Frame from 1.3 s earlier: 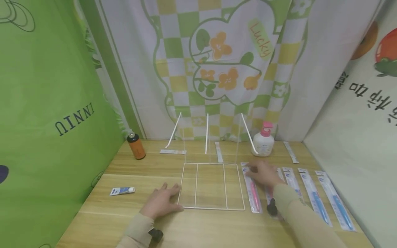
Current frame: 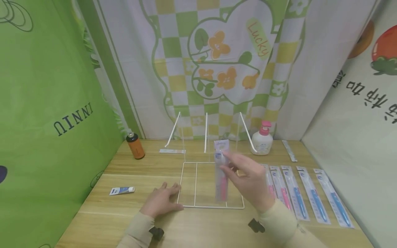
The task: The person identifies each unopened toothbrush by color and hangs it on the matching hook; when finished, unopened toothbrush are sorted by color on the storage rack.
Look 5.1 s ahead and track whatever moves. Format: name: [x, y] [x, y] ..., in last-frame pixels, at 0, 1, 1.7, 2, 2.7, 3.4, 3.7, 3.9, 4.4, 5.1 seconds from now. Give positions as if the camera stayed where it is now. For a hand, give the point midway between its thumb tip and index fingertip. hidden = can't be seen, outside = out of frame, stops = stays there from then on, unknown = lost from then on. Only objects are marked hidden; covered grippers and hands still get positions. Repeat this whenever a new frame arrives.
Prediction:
pink packaged toothbrush: [221, 171] [206, 160] [207, 139] [207, 138] [208, 137] stops
right hand: [226, 161] [208, 151] [210, 129] [209, 127] [210, 126] [214, 129] [227, 137] [241, 144] [263, 162] [267, 172]

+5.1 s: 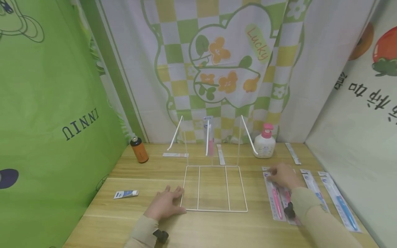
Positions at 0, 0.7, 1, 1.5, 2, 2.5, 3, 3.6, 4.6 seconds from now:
pink packaged toothbrush: [274, 193] [276, 194] [274, 194] [260, 185] [234, 186] [214, 188] [211, 184] [209, 173] [208, 147]
right hand: [270, 175] [271, 171] [269, 169] [258, 160] [233, 163] [215, 169] [211, 167] [211, 159] [212, 137]

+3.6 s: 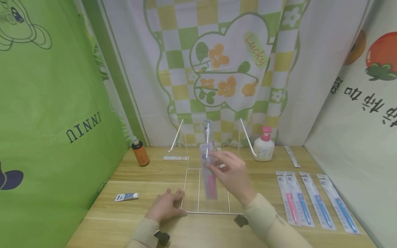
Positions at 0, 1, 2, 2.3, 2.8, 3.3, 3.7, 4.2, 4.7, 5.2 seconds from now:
pink packaged toothbrush: [209, 172] [208, 148] [210, 147] [211, 146] [214, 142] stops
right hand: [211, 160] [211, 139] [212, 136] [212, 137] [232, 147] [260, 156] [276, 165] [283, 175] [283, 177] [282, 173]

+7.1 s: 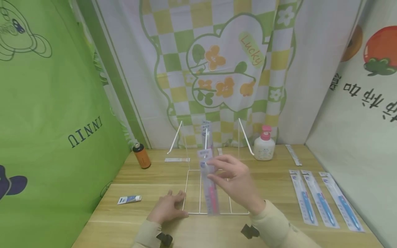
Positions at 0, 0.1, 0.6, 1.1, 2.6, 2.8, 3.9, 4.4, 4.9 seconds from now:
pink packaged toothbrush: [210, 182] [209, 182] [207, 166] [207, 154] [210, 149] stops
right hand: [211, 170] [210, 169] [211, 157] [212, 144] [215, 145] [225, 148] [294, 164] [299, 174] [300, 176]

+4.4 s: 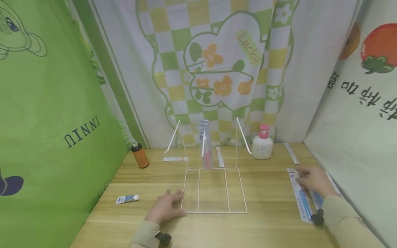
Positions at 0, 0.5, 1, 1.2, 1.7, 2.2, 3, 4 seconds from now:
blue packaged toothbrush: [301, 196] [301, 195] [303, 194] [302, 195] [294, 190] [275, 179] [254, 182] [239, 147]
right hand: [297, 173] [298, 175] [300, 172] [299, 173] [293, 167] [276, 156] [260, 167] [244, 139]

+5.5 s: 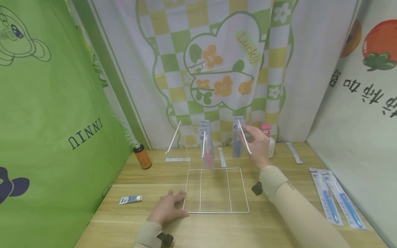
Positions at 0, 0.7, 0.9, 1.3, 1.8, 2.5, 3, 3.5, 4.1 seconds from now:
right hand: [242, 129] [247, 134] [256, 138] [287, 148] [312, 166] [316, 174] [319, 174] [320, 174] [317, 172]

